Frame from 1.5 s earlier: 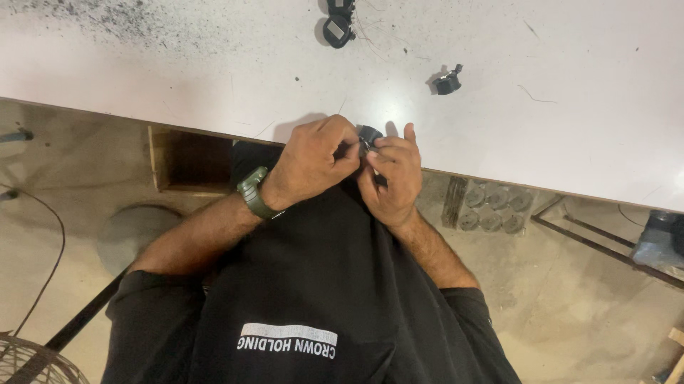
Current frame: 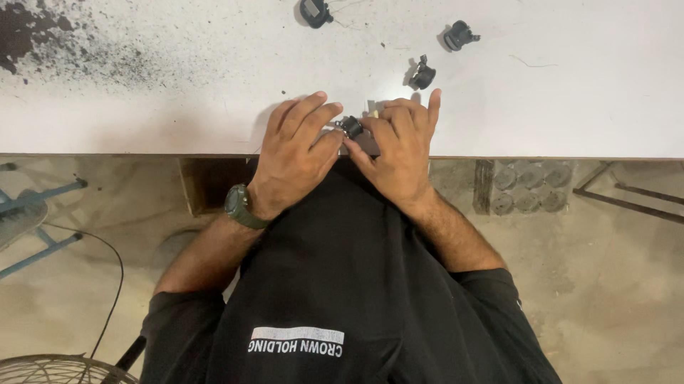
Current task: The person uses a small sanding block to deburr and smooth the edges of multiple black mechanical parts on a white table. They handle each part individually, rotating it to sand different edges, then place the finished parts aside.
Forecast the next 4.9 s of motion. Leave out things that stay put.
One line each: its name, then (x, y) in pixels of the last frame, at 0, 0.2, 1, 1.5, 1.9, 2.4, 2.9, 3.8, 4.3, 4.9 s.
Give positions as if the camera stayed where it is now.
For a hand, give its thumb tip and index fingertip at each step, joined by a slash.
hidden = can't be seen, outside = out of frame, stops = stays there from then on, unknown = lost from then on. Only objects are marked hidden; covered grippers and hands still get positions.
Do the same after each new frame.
small blade-like sanding tool with taped grip: (372, 110) (377, 140) (363, 159) (366, 169) (365, 152) (363, 131) (362, 109) (380, 125) (371, 158) (386, 117)
small black coil with metal tab: (351, 127) (350, 128) (353, 128) (350, 126) (350, 126) (350, 123) (349, 130) (355, 129) (360, 128) (405, 85)
small black coil with metal tab: (314, 12) (314, 12) (314, 12) (314, 12) (314, 12) (314, 12) (314, 12) (314, 12) (314, 12) (313, 30)
left hand: (336, 141)/(334, 137) (338, 139)/(336, 135) (349, 140)/(346, 136) (342, 136)/(340, 133) (343, 136)/(344, 129) (334, 132)/(334, 129) (334, 135)/(336, 126) (336, 133)/(330, 130) (347, 135)/(341, 131) (342, 23)/(335, 10)
right hand: (350, 143)/(364, 121) (365, 152)/(363, 146) (355, 151)/(361, 148) (357, 151)/(357, 153) (359, 145)/(355, 147) (364, 146)/(360, 141) (343, 143)/(354, 119) (362, 143)/(368, 139) (360, 147)/(362, 143) (385, 133)/(375, 121)

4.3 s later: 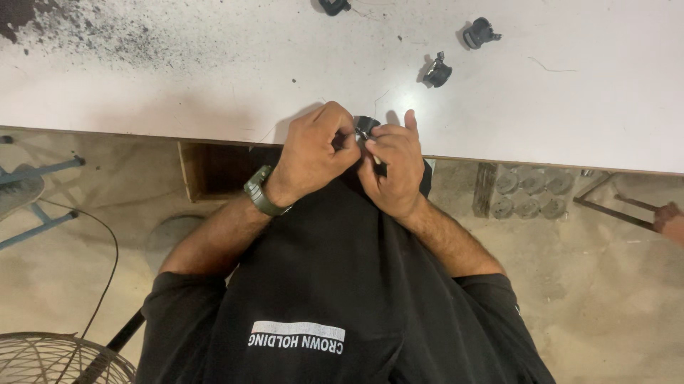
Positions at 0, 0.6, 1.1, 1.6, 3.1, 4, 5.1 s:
small blade-like sanding tool with taped grip: (375, 158) (393, 117) (370, 98) (373, 105) (365, 158) (381, 100) (374, 117)
small black coil with metal tab: (366, 127) (414, 87) stops
small black coil with metal tab: (332, 4) (326, 23) (348, 116) (351, 120) (350, 119) (351, 116) (351, 131)
left hand: (352, 133)/(346, 129) (355, 18)/(349, 3) (313, 109)/(334, 84) (339, 132)/(335, 127) (340, 126)/(339, 123) (341, 121)/(341, 97) (335, 130)/(332, 124)
right hand: (364, 146)/(367, 142) (390, 133)/(381, 121) (345, 132)/(360, 110) (347, 132)/(363, 115) (355, 144)/(358, 143) (359, 135)/(367, 111) (352, 144)/(363, 125)

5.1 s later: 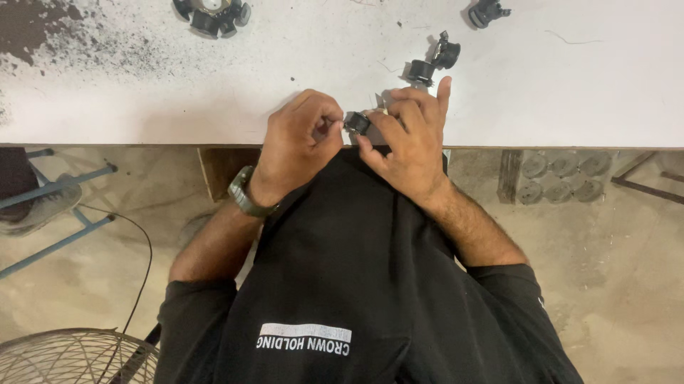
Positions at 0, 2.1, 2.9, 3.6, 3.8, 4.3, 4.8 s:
small blade-like sanding tool with taped grip: (382, 106) (300, 198) (441, 86) (398, 89) (404, 100) (390, 156) (385, 163)
small black coil with metal tab: hidden outside (362, 82) (375, 115) (371, 123) (371, 124) (370, 128)
left hand: (341, 124)/(336, 117) outside (363, 87)/(330, 79) (366, 131)/(372, 119) (363, 140)/(363, 131) (357, 138)/(357, 136) (359, 142)/(359, 142)
right hand: (360, 136)/(370, 116) (306, 197)/(310, 182) (438, 106)/(441, 97) (371, 131)/(385, 106) (375, 142)/(392, 116) (382, 151)/(386, 146) (375, 153)/(379, 150)

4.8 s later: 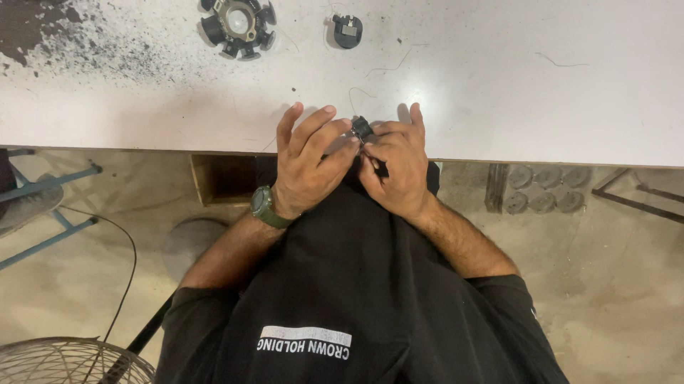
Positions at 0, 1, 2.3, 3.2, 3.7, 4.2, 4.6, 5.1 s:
small blade-like sanding tool with taped grip: (375, 162) hidden (370, 108) (371, 110) (371, 107) (370, 156) (391, 134) (394, 90)
small black coil with metal tab: (361, 129) (353, 127) (349, 127) (355, 127) (354, 126) (360, 129) (378, 107) (489, 11)
small black coil with metal tab: (346, 32) (346, 32) (346, 32) (346, 32) (346, 32) (346, 32) (346, 32) (340, 76)
left hand: (351, 141)/(351, 141) (345, 139)/(344, 134) (350, 131)/(352, 112) (327, 128)/(330, 126) (333, 126)/(331, 122) (345, 135)/(339, 131) (359, 110)/(345, 95) (368, 63)/(343, 48)
right hand: (365, 153)/(370, 150) (363, 144)/(360, 149) (351, 141)/(362, 119) (347, 140)/(363, 124) (348, 139)/(363, 120) (363, 150)/(368, 144) (388, 124)/(390, 119) (376, 126)/(380, 103)

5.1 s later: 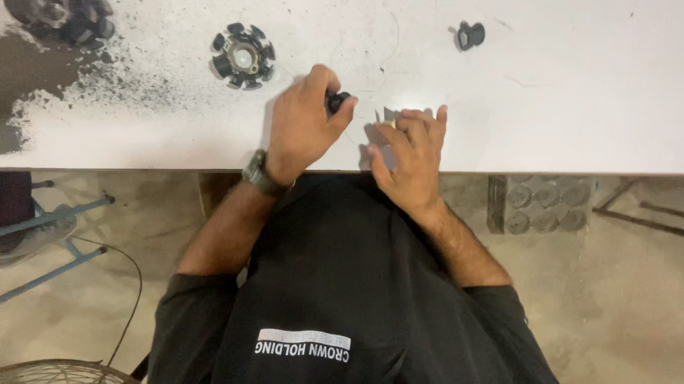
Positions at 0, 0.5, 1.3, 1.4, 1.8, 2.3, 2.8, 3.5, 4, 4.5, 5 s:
small blade-like sanding tool with taped grip: (389, 116) (372, 131) (366, 180) (366, 180) (367, 182) (368, 157) (370, 130) (364, 138) (376, 141) (367, 181) (451, 91)
small black coil with metal tab: (338, 102) (354, 148) (350, 150) (352, 149) (350, 149) (349, 148) (355, 147) (354, 152) (354, 149) (359, 150) (453, 70)
left hand: (364, 93)/(341, 79) (344, 159)/(343, 147) (344, 165)/(343, 164) (347, 165)/(345, 165) (340, 159)/(340, 157) (338, 158)/(337, 152) (342, 150)/(341, 148) (338, 160)/(339, 156) (338, 154)/(335, 153) (345, 158)/(341, 153) (373, 152)/(375, 144)
right hand: (374, 149)/(377, 128) (352, 162)/(361, 137) (358, 171)/(362, 169) (357, 172)/(361, 170) (360, 172)/(360, 171) (358, 167)/(356, 169) (350, 161)/(357, 138) (347, 169)/(354, 147) (361, 167)/(365, 153) (360, 175)/(363, 170) (443, 93)/(448, 84)

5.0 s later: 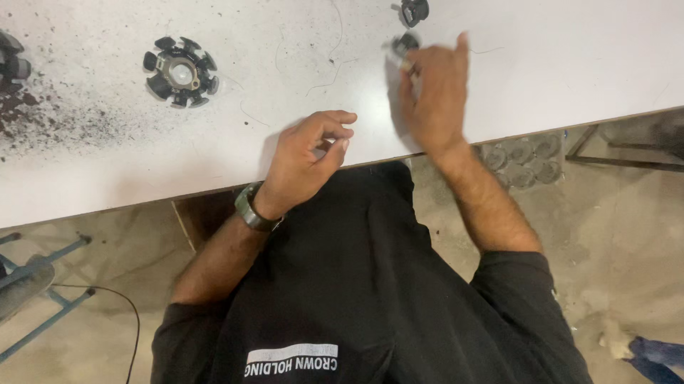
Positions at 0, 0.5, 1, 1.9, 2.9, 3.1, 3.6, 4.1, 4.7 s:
small blade-like sanding tool with taped grip: (407, 66) (317, 40) (381, 110) (340, 128) (338, 145) (338, 144) (339, 150) (346, 142) hidden
small black coil with metal tab: (404, 45) outside outside outside outside outside outside outside hidden
round black stator with metal hub: (181, 74) (181, 74) (261, 98) (306, 132) (311, 133) (311, 134) stops
left hand: (340, 143)/(341, 135) (145, 122)/(130, 113) (286, 133)/(231, 37) (272, 164)/(264, 156) (318, 142)/(313, 136) (317, 136)/(312, 131) (316, 137)/(310, 133) (314, 136)/(303, 122) (304, 129)/(305, 119)
right hand: (400, 70)/(403, 60) (303, 53)/(304, 19) (373, 121)/(378, 115) (335, 127)/(344, 120) (331, 143)/(335, 133) (332, 142)/(336, 132) (331, 145)/(333, 137) (338, 136)/(343, 129) (334, 136)/(338, 128)

